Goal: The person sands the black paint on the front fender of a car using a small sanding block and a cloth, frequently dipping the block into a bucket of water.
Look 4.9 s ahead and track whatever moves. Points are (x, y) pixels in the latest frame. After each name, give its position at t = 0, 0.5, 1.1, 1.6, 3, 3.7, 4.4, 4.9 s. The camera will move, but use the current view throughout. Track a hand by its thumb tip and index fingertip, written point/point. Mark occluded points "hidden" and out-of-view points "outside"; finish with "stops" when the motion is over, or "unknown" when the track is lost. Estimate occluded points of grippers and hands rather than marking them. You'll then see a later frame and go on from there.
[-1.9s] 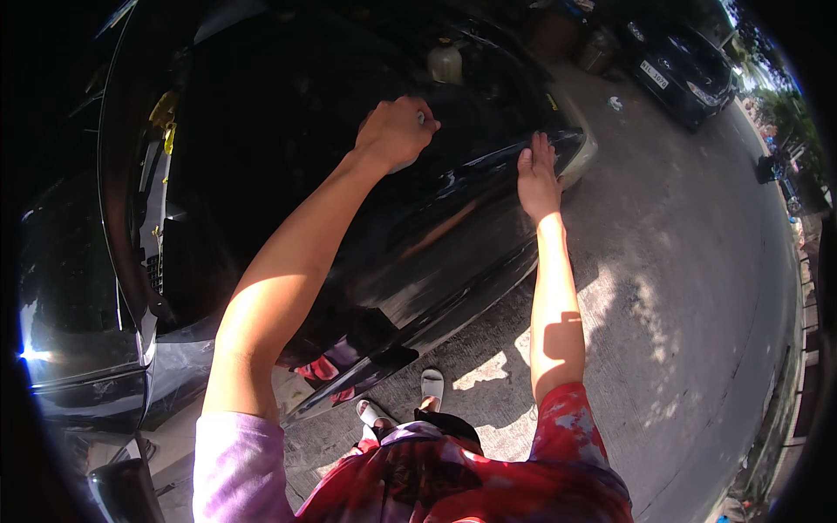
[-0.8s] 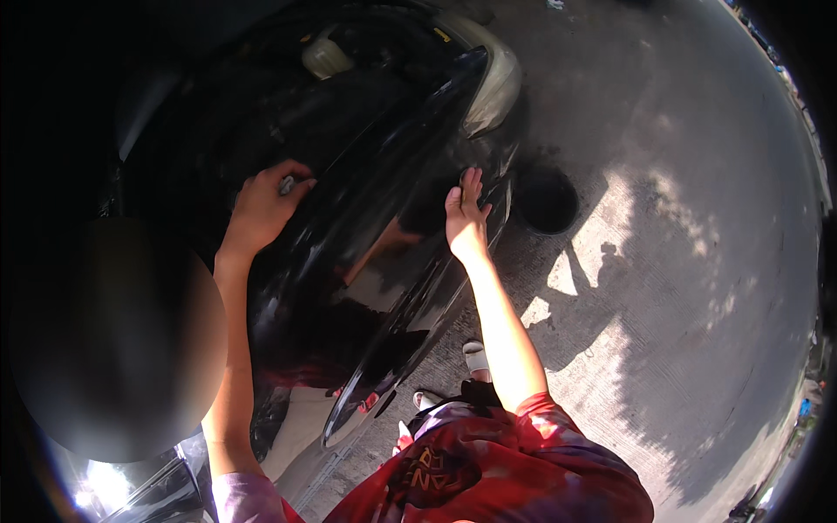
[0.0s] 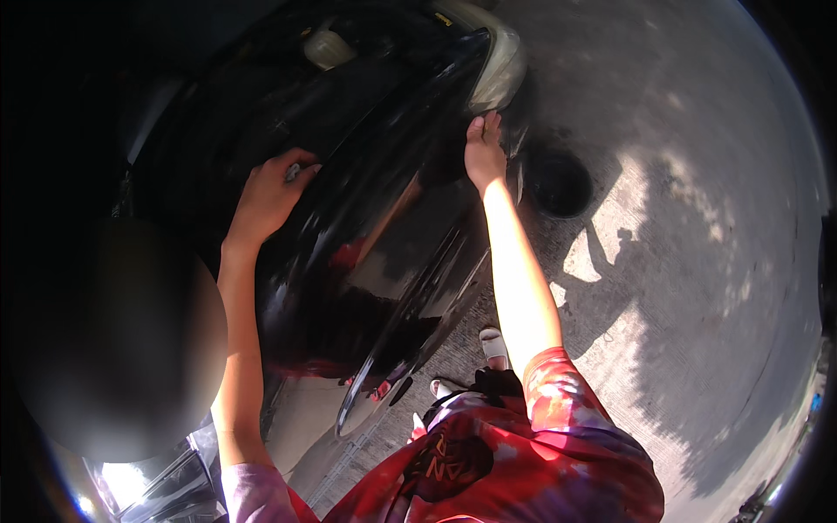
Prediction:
gray and yellow sanding block: hidden hidden (306, 268) (446, 68) (430, 72) (377, 128) (433, 173) (416, 205)
light gray cloth: (292, 171) (303, 167) (265, 204) hidden (268, 236) (270, 220) hidden hidden
left hand: (313, 166)/(312, 159) (317, 171)/(315, 165) (269, 170)/(266, 167) (308, 185)/(303, 178) (291, 212)/(286, 202) (286, 191)/(280, 175) (298, 186)/(299, 176) (305, 178)/(306, 172)
right hand: (474, 116)/(495, 111) (444, 145)/(472, 131) (298, 315)/(284, 262) (424, 78)/(444, 53) (414, 83)/(436, 63) (343, 148)/(360, 110) (411, 180)/(442, 150) (487, 111)/(504, 108)

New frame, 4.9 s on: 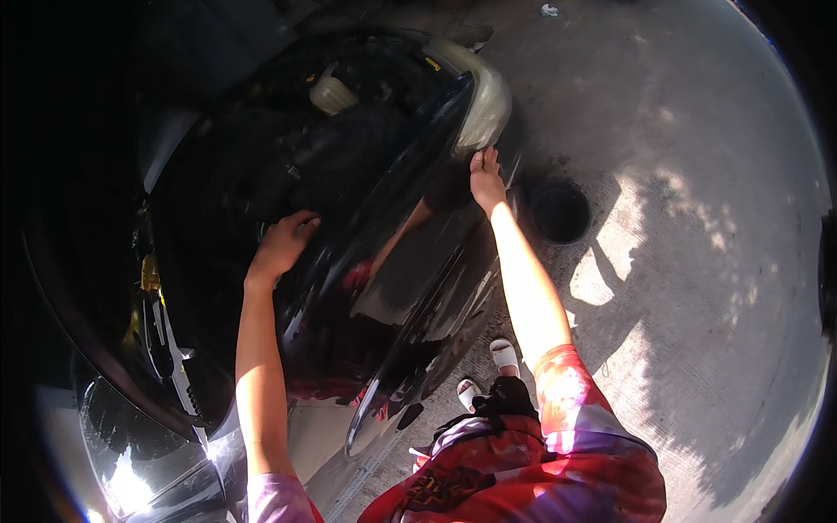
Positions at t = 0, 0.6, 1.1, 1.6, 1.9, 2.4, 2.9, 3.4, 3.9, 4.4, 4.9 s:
gray and yellow sanding block: (412, 243) (394, 280) (354, 316) (303, 279) (315, 297) (587, 276) (631, 349) (611, 332) (636, 320) (630, 322) (594, 321)
light gray cloth: hidden hidden hidden (213, 333) (354, 280) (491, 234) (545, 218) (526, 246) (521, 138) (475, 215) (415, 226)
left hand: (315, 222)/(315, 216) (309, 231)/(307, 230) (310, 229)/(311, 224) (209, 308)/(216, 314) (248, 295)/(266, 310) (511, 161)/(498, 173) (544, 214)/(540, 200) (539, 248)/(538, 245) (538, 156)/(533, 148) (480, 233)/(488, 212) (417, 254)/(442, 231)
right hand: (474, 152)/(490, 146) (366, 315)/(387, 270) (337, 352)/(348, 310) (303, 308)/(287, 270) (315, 344)/(298, 298) (604, 276)/(593, 276) (636, 341)/(630, 347) (619, 325)/(613, 334) (640, 311)/(634, 317) (636, 313)/(629, 317) (600, 315)/(594, 315)

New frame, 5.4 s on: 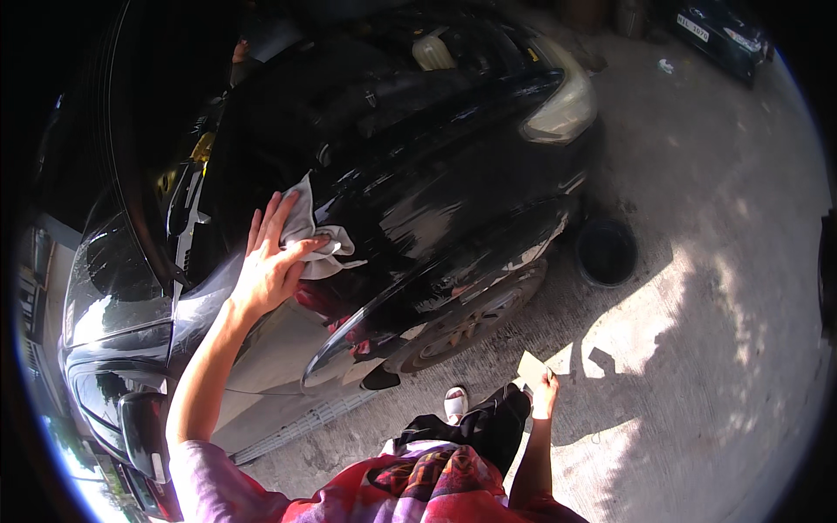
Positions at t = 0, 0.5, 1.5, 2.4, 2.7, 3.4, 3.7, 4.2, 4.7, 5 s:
gray and yellow sanding block: (532, 370) (554, 314) (399, 253) (545, 272) (592, 276) (477, 215) (479, 284) (478, 226) (472, 227) (491, 236)
light gray cloth: (315, 238) (461, 132) (220, 269) (478, 153) (554, 135) (320, 274) (358, 266) (364, 80) (389, 141) (246, 252)
left hand: (292, 263)/(314, 238) (451, 129)/(461, 116) (218, 283)/(203, 261) (540, 100)/(539, 92) (547, 143)/(556, 115) (315, 281)/(270, 227) (364, 273)/(352, 218) (364, 80)/(357, 35) (402, 121)/(378, 136) (238, 231)/(232, 247)
right hand: (544, 369)/(538, 370) (568, 312)/(562, 305) (382, 220)/(375, 168) (550, 241)/(544, 233) (597, 256)/(597, 242) (459, 190)/(463, 131) (449, 264)/(431, 250) (462, 192)/(450, 202) (466, 193)/(455, 204) (491, 216)/(479, 206)

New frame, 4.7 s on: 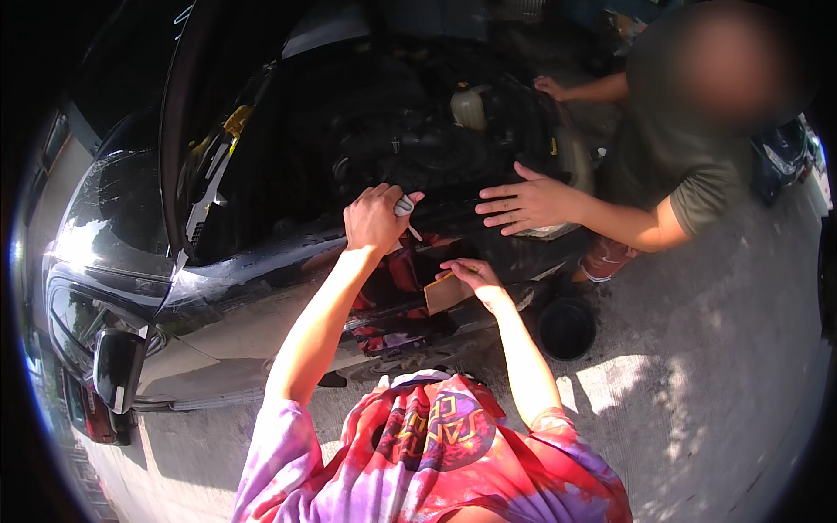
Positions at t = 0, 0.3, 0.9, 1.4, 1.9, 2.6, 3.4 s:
gray and yellow sanding block: (447, 293) (461, 304) (448, 310) (490, 200) (287, 267) (495, 202) hidden
light gray cloth: (403, 209) (259, 249) (343, 289) (263, 286) (225, 287) (226, 283) (223, 279)
left hand: (419, 197)/(396, 201) (258, 229)/(249, 241) (361, 283)/(360, 247) (251, 266)/(249, 245) (213, 267)/(214, 263) stops
right hand: (452, 265)/(441, 268) (466, 288)/(460, 275) (453, 317)/(448, 286) (493, 215)/(499, 211) (289, 300)/(279, 261) (468, 205)/(504, 191) (503, 180)/(526, 168)

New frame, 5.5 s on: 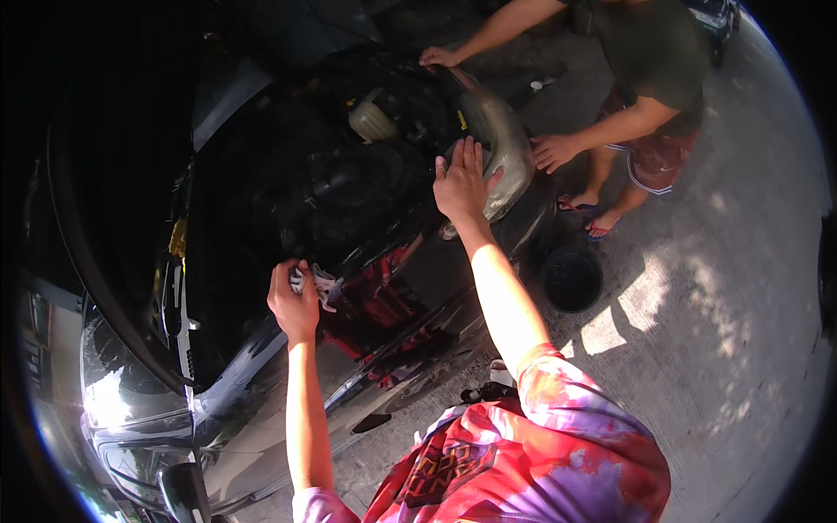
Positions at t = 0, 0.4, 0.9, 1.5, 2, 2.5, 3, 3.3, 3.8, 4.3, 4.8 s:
gray and yellow sanding block: hidden (448, 178) (394, 227) (403, 251) (411, 271) (380, 327) (347, 352) (357, 330) (260, 410) (262, 391) (238, 378)
light gray cloth: (314, 282) (309, 289) (309, 289) (308, 279) (324, 275) (318, 283) (313, 283) (321, 286) (265, 379) (183, 402) (163, 337)
left hand: (301, 262)/(295, 265) (295, 267)/(291, 270) (300, 269)/(295, 271) (309, 258)/(303, 260) (330, 260)/(323, 260) (324, 264)/(316, 261) (326, 265)/(316, 260) (337, 291)/(322, 264) (262, 379)/(257, 369) (182, 399)/(172, 397) (163, 340)/(152, 320)
right hand: (439, 160)/(463, 140) (409, 184)/(440, 159) (375, 236)/(400, 198) (442, 259)/(472, 244) (385, 278)/(424, 261) (388, 307)/(425, 291) (327, 365)/(345, 334) (335, 336)/(365, 310) (253, 413)/(260, 394) (254, 405)/(262, 384) (234, 392)/(236, 365)

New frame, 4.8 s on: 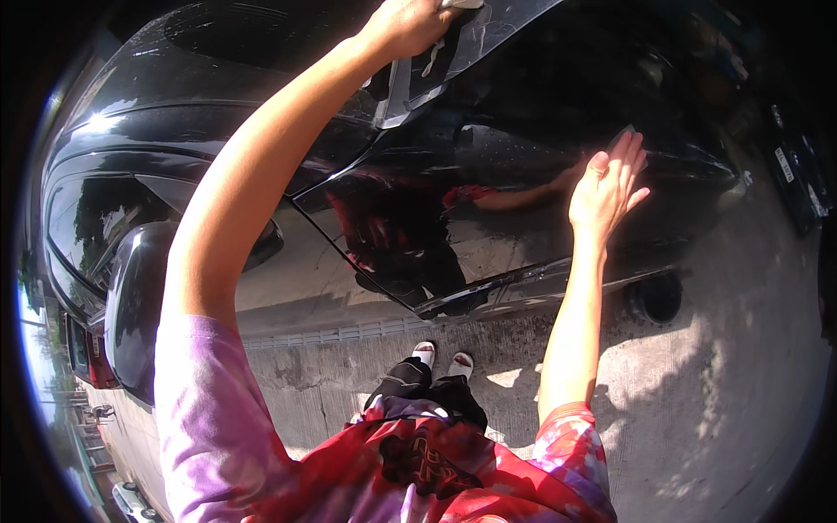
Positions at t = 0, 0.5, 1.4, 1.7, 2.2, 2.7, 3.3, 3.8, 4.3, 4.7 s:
gray and yellow sanding block: (624, 148) (462, 147) (490, 151) (422, 167) (525, 153) (436, 164) (579, 153) (422, 147) (389, 194) (396, 173)
light gray cloth: (458, 5) outside (472, 0) outside outside outside outside (453, 28) (455, 6) outside
left hand: (465, 7)/outside (475, 0)/outside outside outside outside outside outside (470, 3)/outside stops
right hand: (566, 155)/(601, 133) (427, 170)/(468, 129) (437, 180)/(467, 136) (404, 193)/(438, 145) (476, 169)/(524, 139) (396, 190)/(433, 146) (519, 151)/(562, 131) (389, 169)/(441, 127) (358, 209)/(406, 166) (380, 179)/(434, 137)

